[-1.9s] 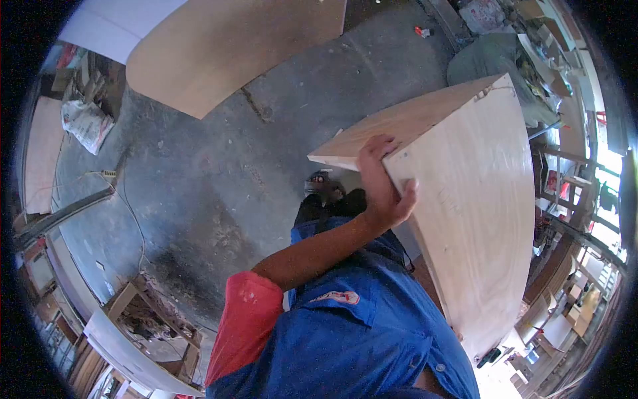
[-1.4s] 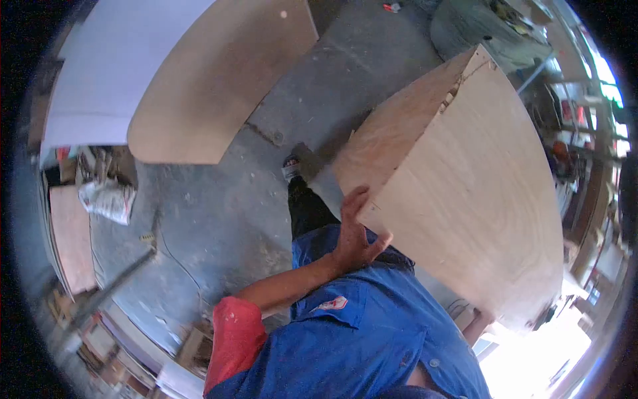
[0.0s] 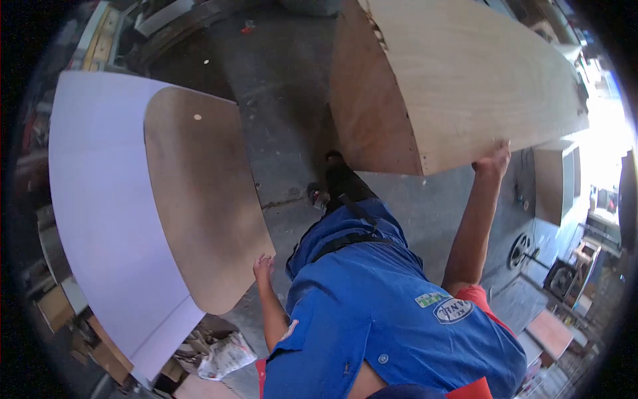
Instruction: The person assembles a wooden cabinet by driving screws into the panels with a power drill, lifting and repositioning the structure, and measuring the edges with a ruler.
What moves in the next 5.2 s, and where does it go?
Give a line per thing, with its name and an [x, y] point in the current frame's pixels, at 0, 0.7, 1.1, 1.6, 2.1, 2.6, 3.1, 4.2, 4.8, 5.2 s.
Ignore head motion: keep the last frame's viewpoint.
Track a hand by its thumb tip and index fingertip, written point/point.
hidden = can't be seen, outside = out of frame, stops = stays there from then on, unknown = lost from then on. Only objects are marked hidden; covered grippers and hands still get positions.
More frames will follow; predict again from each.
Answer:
long plywood cabinet: [439, 85] [451, 105] [461, 96] [457, 85] [467, 87] [466, 54] [469, 54] [474, 69] [510, 121] [512, 78]
left hand: [266, 253]/[263, 250] [249, 236]/[246, 231] [294, 207]/[289, 196] [325, 82]/[319, 65] [381, 0]/outside outside outside/[401, 1] [386, 1]/[395, 6] [426, 63]/[428, 45] [422, 54]/[417, 35]
right hand: [505, 133]/[495, 122] [507, 148]/[494, 139] [510, 148]/[498, 137] [509, 157]/[496, 149] [493, 177]/[475, 183] [492, 198]/[472, 209] [490, 204]/[474, 215] [484, 196]/[462, 200] [395, 261]/[388, 256] [391, 285]/[385, 280]

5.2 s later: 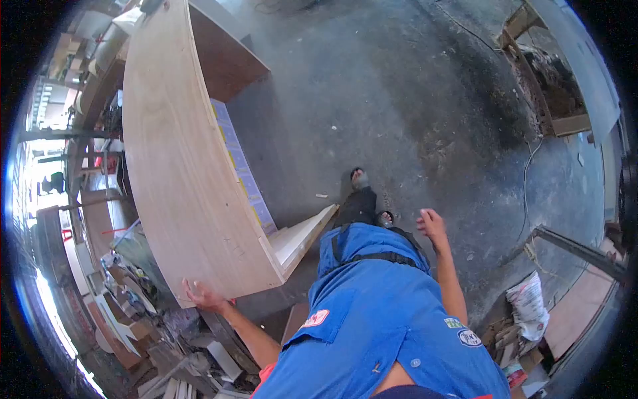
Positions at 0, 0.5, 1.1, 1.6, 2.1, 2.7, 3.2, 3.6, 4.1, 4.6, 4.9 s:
teal cordless drill: [150, 5] [150, 5] [150, 5] [150, 5] [150, 5] [150, 5] [150, 5] [153, 6] outside [152, 18] [164, 32]
left hand: [195, 280]/[185, 279] [202, 286]/[192, 285] [194, 71]/[172, 75] [199, 80]/[170, 86] [213, 97]/[193, 99] [249, 6]/[250, 13] outside/[226, 5] outside/[226, 3] outside outside outside
right hand: [422, 209]/[419, 210] [415, 152]/[417, 152] [407, 87]/[406, 91] outside/[396, 1] outside outside outside [157, 2]/[154, 7] outside/[135, 3] [154, 16]/[154, 20] [165, 31]/[164, 36]

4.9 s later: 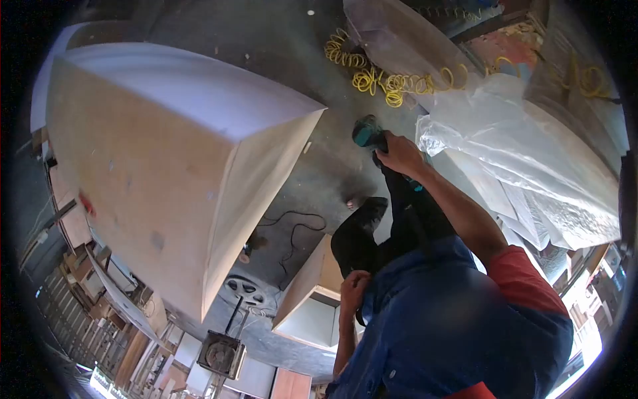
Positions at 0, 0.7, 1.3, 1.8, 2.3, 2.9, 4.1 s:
teal cordless drill: [379, 143] [349, 104] [348, 113] stops
long plywood cabinet: [169, 160] [222, 148] [243, 141] [239, 136] [205, 126] [202, 131] [164, 137]
left hand: [367, 277]/[371, 273] [263, 195]/[261, 193] [272, 189]/[268, 186] [271, 187]/[267, 184] [247, 223]/[239, 214] [249, 233]/[235, 230] [250, 235]/[239, 230]
right hand: [382, 146]/[386, 131] [355, 106]/[350, 94] [329, 111]/[328, 109] [328, 108]/[328, 106] [311, 106]/[307, 100] [308, 109]/[304, 106] [164, 86]/[144, 102]

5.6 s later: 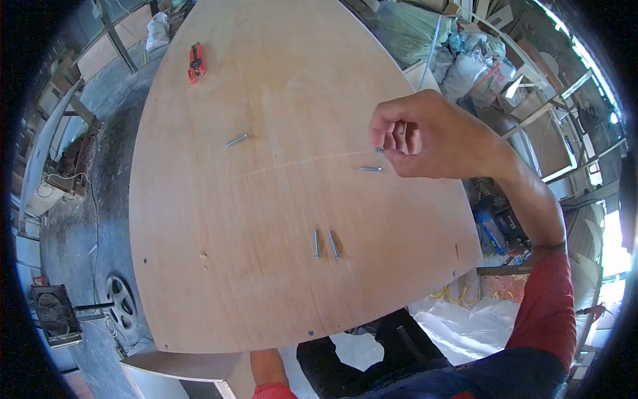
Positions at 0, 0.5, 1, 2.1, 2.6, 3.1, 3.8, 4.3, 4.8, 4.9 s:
long plywood cabinet: hidden hidden [262, 171] [272, 123] stops
silver screw: [372, 169] [376, 171] hidden hidden hidden hidden hidden hidden hidden [351, 281]
silver screw: [380, 151] [386, 174] hidden hidden hidden hidden hidden hidden hidden [355, 281]
right hand: [393, 150]/[387, 142] [382, 170]/[375, 158] [489, 238]/[484, 225] unknown

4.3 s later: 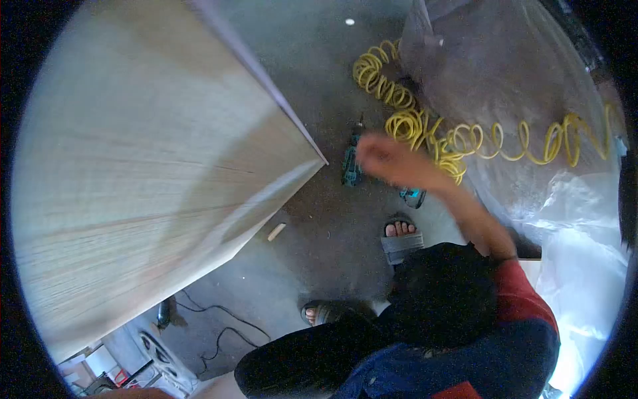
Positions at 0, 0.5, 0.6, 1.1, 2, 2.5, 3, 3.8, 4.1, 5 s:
teal cordless drill: [365, 172] [365, 172] [365, 172] [374, 166] [397, 188] [398, 196] [394, 193] [394, 193] [416, 174] [491, 192]
long plywood cabinet: [145, 170] [145, 170] [145, 170] [145, 170] [145, 170] [145, 170] [145, 170] [145, 170] [145, 170] [109, 134]
silver screw: hidden hidden [357, 209] [343, 202] [324, 153] [321, 153] [309, 160] [281, 164] [282, 121] outside
right hand: [355, 177]/[356, 176] [356, 208]/[353, 204] [359, 207]/[358, 208] [375, 171]/[378, 146] [398, 212]/[384, 200] [396, 220]/[385, 206] [391, 220]/[378, 208] [373, 210]/[369, 209] [408, 192]/[389, 191] [505, 200]/[476, 151]

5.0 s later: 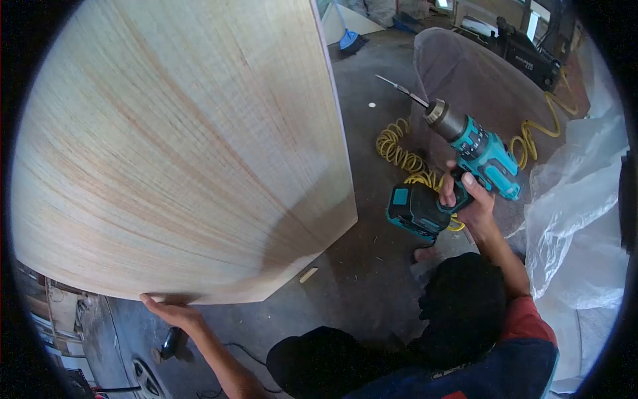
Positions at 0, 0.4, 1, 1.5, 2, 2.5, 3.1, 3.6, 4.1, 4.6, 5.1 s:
teal cordless drill: [463, 175] [457, 121] [424, 114] [420, 89] [412, 21] outside outside outside outside stops
long plywood cabinet: [189, 150] [140, 152] [127, 166] [107, 162] [111, 157] [117, 157] [127, 147] [128, 152] stops
silver screw: [385, 80] [365, 53] [337, 111] [325, 82] outside outside outside stops
left hand: [142, 294]/[143, 283] [140, 309]/[139, 291] [139, 304]/[142, 287] [140, 302]/[136, 291] [141, 305]/[134, 298] [141, 305]/[136, 297] [90, 300]/[89, 287] [110, 304]/[105, 287] [109, 304]/[111, 286] [109, 303]/[118, 285] [111, 304]/[119, 287]
right hand: [468, 172]/[449, 156] [463, 124]/[440, 116] [424, 123]/[423, 125] [428, 95]/[408, 96] [415, 22]/[389, 22] outside/[397, 7] outside/[394, 2] outside outside outside outside

